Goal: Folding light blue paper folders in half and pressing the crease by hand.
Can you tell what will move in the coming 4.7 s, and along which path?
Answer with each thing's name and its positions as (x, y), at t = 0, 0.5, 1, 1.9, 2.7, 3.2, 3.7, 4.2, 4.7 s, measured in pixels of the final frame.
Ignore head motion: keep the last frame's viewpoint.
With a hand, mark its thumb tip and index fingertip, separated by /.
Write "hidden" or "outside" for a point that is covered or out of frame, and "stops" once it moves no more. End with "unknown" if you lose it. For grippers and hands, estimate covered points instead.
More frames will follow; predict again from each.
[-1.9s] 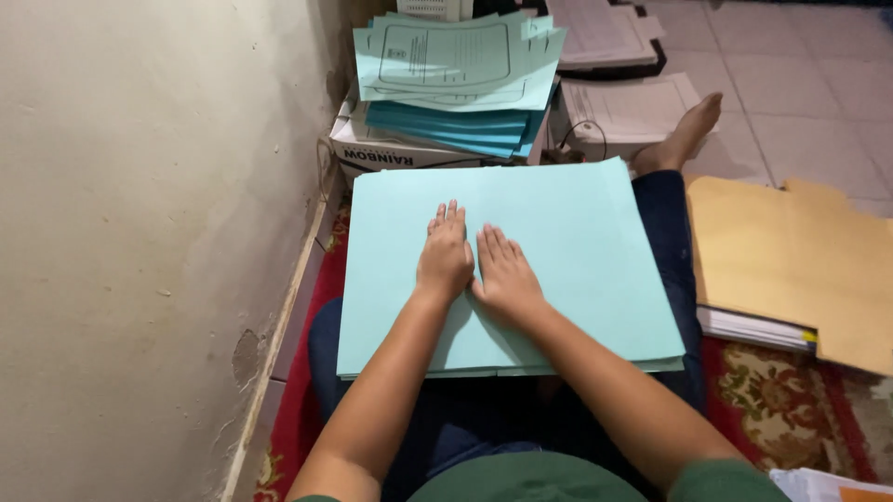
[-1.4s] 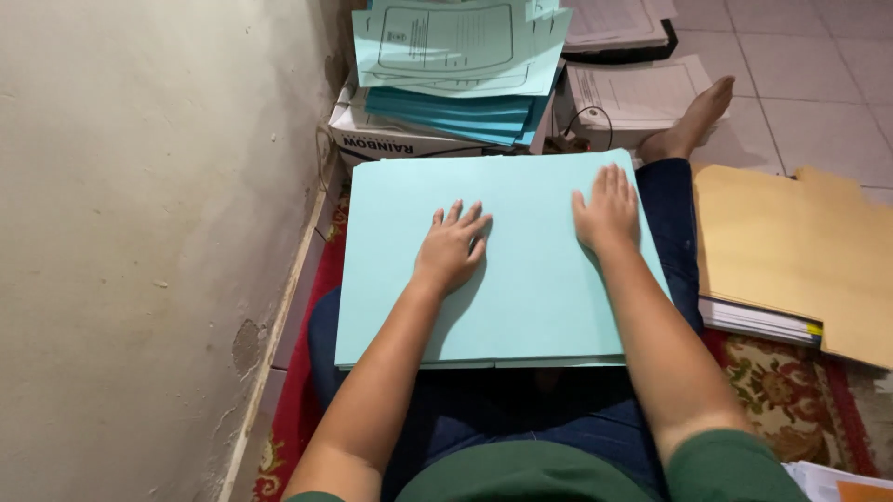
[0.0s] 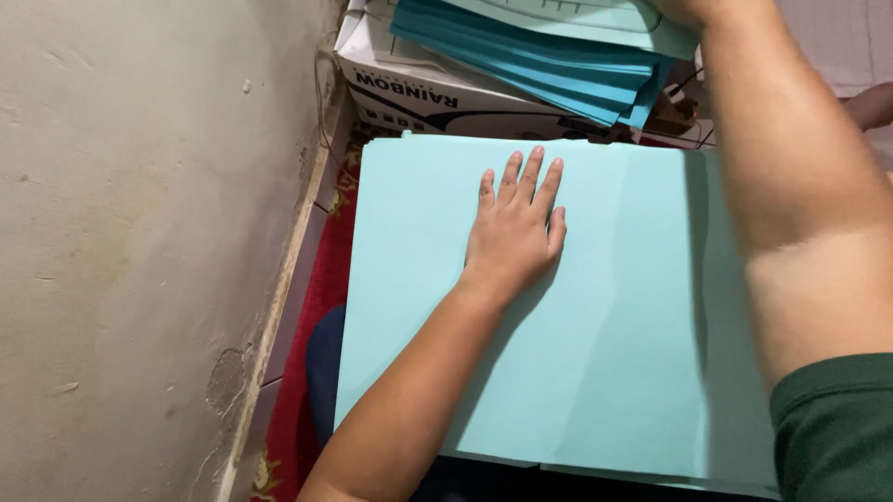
left hand: (560, 213)/(559, 165) (563, 214)/(563, 167) (571, 214)/(567, 168) (627, 363)/(594, 261) (574, 333)/(573, 273) stops

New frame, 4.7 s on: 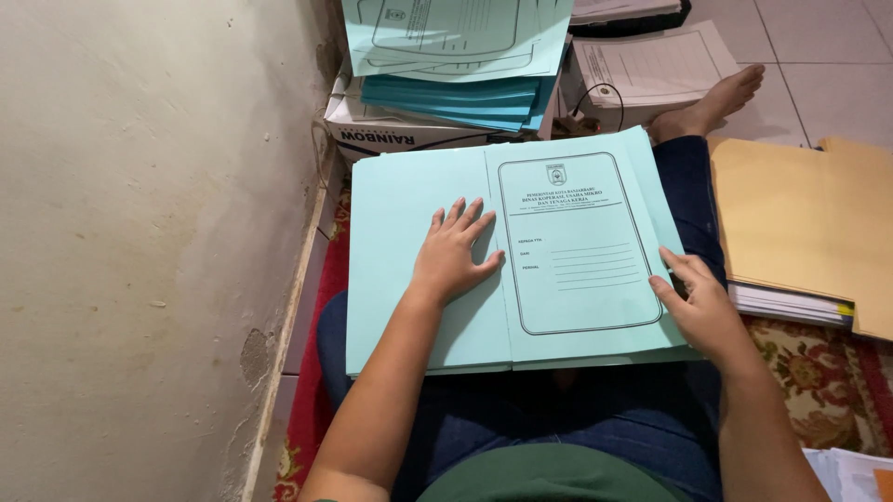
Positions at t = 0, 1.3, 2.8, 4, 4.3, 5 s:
light blue printed paper folder: (580, 244) (541, 253) (519, 259) stops
left hand: (501, 254)/(494, 213) (397, 271)/(410, 208) (462, 211)/(468, 176) (494, 220)/(498, 196) (493, 219)/(499, 195) (513, 224)/(502, 191)
right hand: (656, 278)/(661, 248) (504, 303)/(499, 280) (474, 190)/(484, 157) (536, 273)/(548, 237) (646, 306)/(649, 269) (598, 256)/(600, 226)

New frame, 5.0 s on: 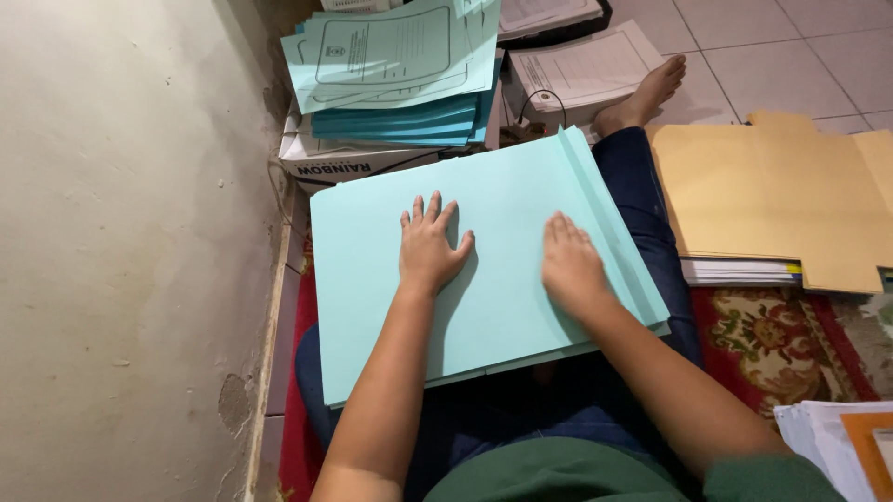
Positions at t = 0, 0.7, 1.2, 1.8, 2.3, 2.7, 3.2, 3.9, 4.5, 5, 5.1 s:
right hand: (555, 252)/(554, 224) (562, 240)/(574, 205) (539, 179)/(556, 148) (556, 236)/(572, 197) (460, 203)/(466, 168) (553, 208)/(570, 175) (535, 197)/(558, 162) (455, 226)/(464, 190) (558, 298)/(563, 247) (484, 277)/(486, 233) (516, 236)/(530, 200)

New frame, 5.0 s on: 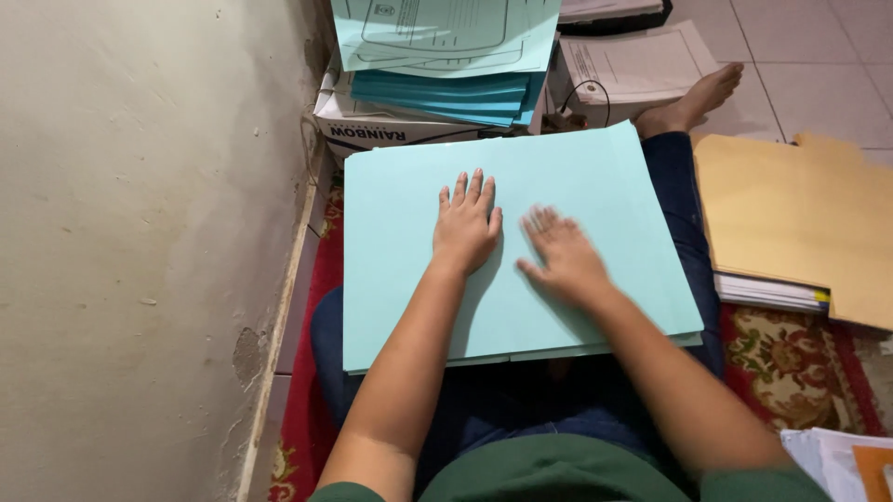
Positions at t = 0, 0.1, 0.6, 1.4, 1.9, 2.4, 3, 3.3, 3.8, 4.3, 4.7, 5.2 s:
light blue printed paper folder: (505, 244) (506, 245) (503, 244) (502, 246) (506, 247) (503, 250) (506, 254) (490, 255) (402, 251) stops
light blue printed paper folder: (441, 22) (441, 22) (441, 22) (441, 22) (441, 22) (441, 22) (446, 70) (440, 73) (430, 100) (549, 211) (589, 219) (585, 230)
left hand: (499, 210)/(492, 182) (498, 210)/(492, 182) (492, 210)/(491, 182) (488, 207)/(486, 180) (482, 176)/(478, 152) (482, 176)/(477, 154) (482, 181)/(473, 152) (475, 178)/(467, 151) (459, 159)/(457, 147) (500, 235)/(512, 189) (485, 221)/(484, 196) (499, 237)/(489, 197)
right hand: (518, 263)/(524, 219) (556, 226)/(573, 191) (500, 209)/(512, 172) (594, 213)/(613, 182) (589, 241)/(609, 204) (514, 254)/(509, 215) (516, 65)/(518, 55) (511, 71)/(517, 70) (507, 182)/(504, 180) (636, 254)/(629, 233) (661, 254)/(666, 216) (650, 261)/(650, 220)

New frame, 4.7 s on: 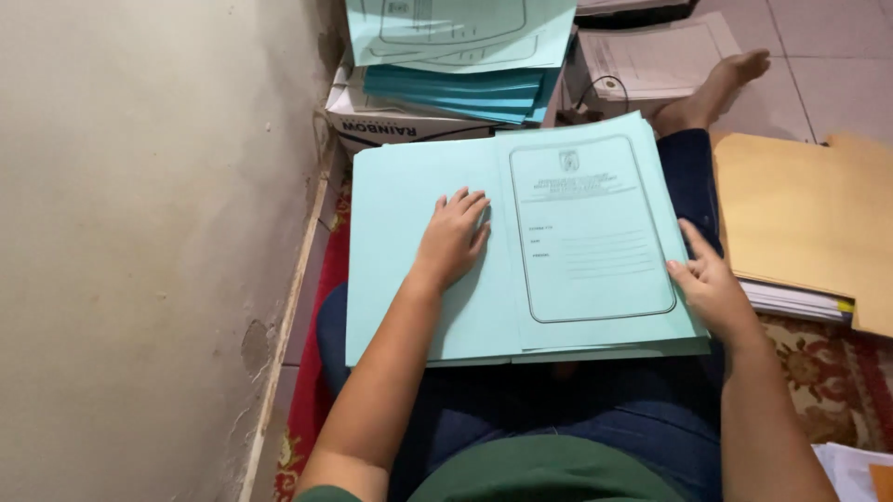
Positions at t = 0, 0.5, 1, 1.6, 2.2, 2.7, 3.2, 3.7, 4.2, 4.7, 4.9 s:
light blue printed paper folder: (589, 231) (582, 242) (573, 242) (568, 242) (561, 227) (544, 212) (506, 257) (511, 250) (513, 258) stops
left hand: (490, 227)/(490, 201) (503, 244)/(495, 202) (502, 246)/(496, 206) (502, 247)/(496, 207) (501, 246)/(496, 210) (485, 238)/(488, 211) (345, 233)/(354, 200) (500, 220)/(514, 192) stops
right hand: (671, 264)/(678, 224) (658, 271)/(660, 229) (656, 270)/(660, 232) (646, 271)/(662, 234) (655, 230)/(629, 234) (540, 274)/(525, 256) (504, 306)/(489, 277) (499, 305)/(490, 276) (544, 282)/(557, 249) (594, 268)/(623, 236) (603, 273)/(630, 236)

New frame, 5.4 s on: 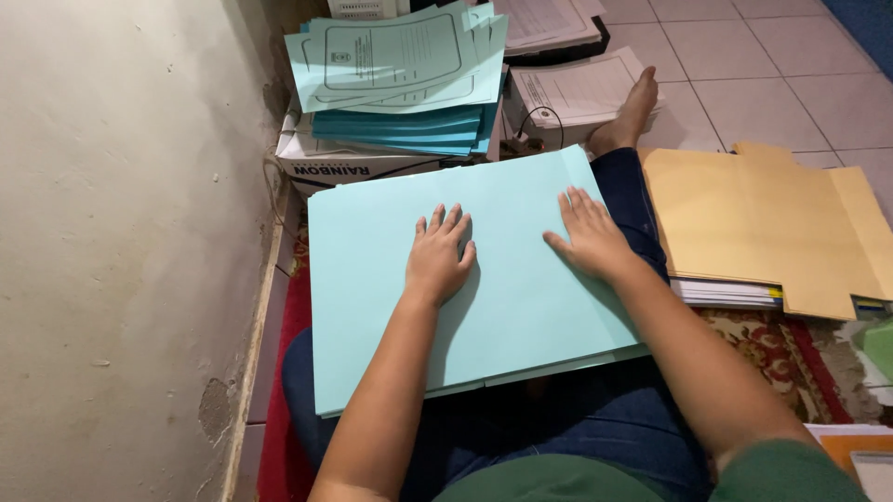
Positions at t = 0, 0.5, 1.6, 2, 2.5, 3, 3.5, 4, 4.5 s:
left hand: (470, 245)/(469, 216) (474, 244)/(469, 217) (433, 230)/(428, 196) (418, 226)/(411, 196) (420, 229)/(422, 199) (448, 245)/(452, 221) (476, 243)/(461, 215) (472, 249)/(455, 221) (469, 251)/(455, 224)
right hand: (544, 233)/(562, 198) (537, 191)/(554, 165) (444, 297)/(446, 251) (420, 220)/(425, 186) (433, 245)/(436, 210) (554, 233)/(573, 203) (556, 233)/(575, 204) (556, 233)/(574, 204) (544, 215)/(562, 186)

